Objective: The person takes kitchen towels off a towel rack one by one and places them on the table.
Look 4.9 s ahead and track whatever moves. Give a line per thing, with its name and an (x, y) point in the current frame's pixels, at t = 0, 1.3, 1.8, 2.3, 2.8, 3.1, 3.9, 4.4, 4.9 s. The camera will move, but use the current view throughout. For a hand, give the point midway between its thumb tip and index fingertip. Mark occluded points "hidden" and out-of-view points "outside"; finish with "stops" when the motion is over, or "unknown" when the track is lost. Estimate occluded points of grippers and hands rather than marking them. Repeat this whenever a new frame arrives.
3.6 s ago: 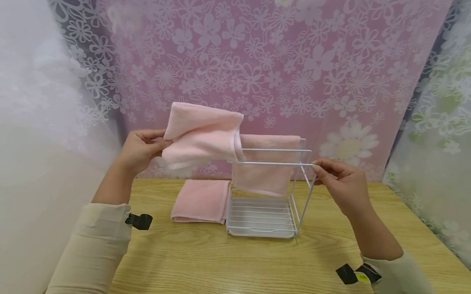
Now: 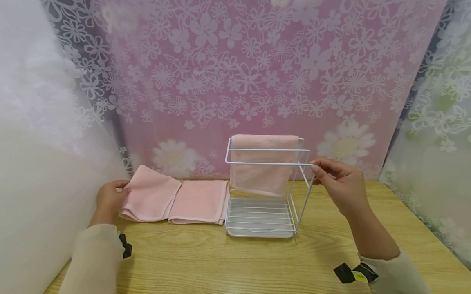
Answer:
left hand: (135, 186) (150, 188) (161, 185) (172, 180) (179, 177) (185, 176) (201, 173) (210, 167) (217, 160)

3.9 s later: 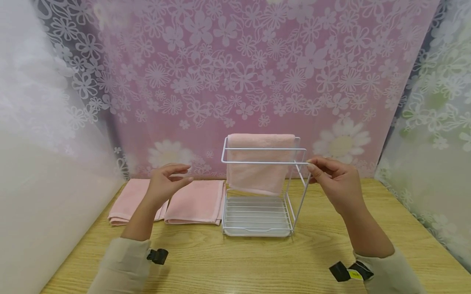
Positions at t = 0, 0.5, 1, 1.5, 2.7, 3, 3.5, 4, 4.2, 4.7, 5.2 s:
left hand: (197, 172) (206, 166) (213, 159) (221, 148) (236, 137) (241, 135) (250, 136) (260, 138) (262, 139) (264, 141) (264, 136)

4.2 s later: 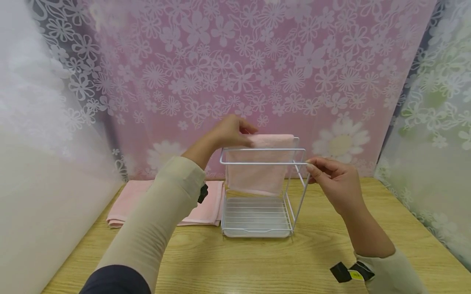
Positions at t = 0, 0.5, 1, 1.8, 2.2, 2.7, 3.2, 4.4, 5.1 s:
pink kitchen towel: (258, 165) (258, 165) (257, 162) (257, 158) (257, 161) (258, 160) (258, 156) (248, 141) (239, 140)
left hand: (261, 139) (263, 142) (262, 136) (260, 133) (261, 137) (259, 140) (256, 139) (234, 137) (218, 142)

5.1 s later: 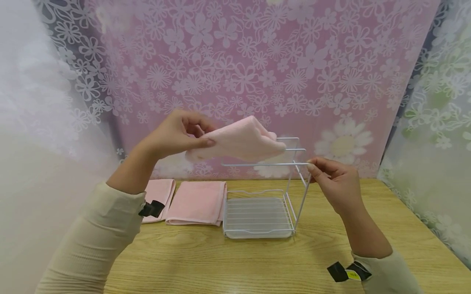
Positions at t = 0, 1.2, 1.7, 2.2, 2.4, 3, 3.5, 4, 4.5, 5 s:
pink kitchen towel: (241, 140) (211, 137) (200, 148) (184, 158) (180, 160) (161, 172) (167, 186) (181, 197) (201, 208) (191, 225)
left hand: (220, 142) (186, 137) (174, 139) (164, 144) (160, 146) (156, 152) (163, 163) (178, 172) (189, 186) (177, 209)

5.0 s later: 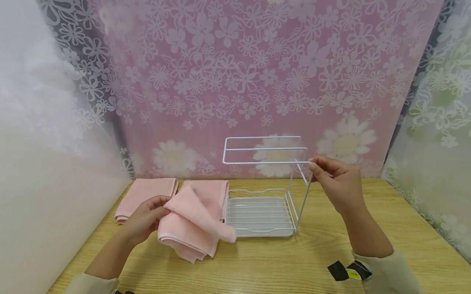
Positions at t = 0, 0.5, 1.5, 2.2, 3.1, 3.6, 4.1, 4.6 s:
pink kitchen towel: (193, 224) (179, 234) (177, 234) (184, 236) (187, 237) (188, 237) (191, 246) (191, 251)
left hand: (179, 207) (163, 227) (168, 208) (175, 215) (176, 214) (179, 212) (183, 219) (179, 223)

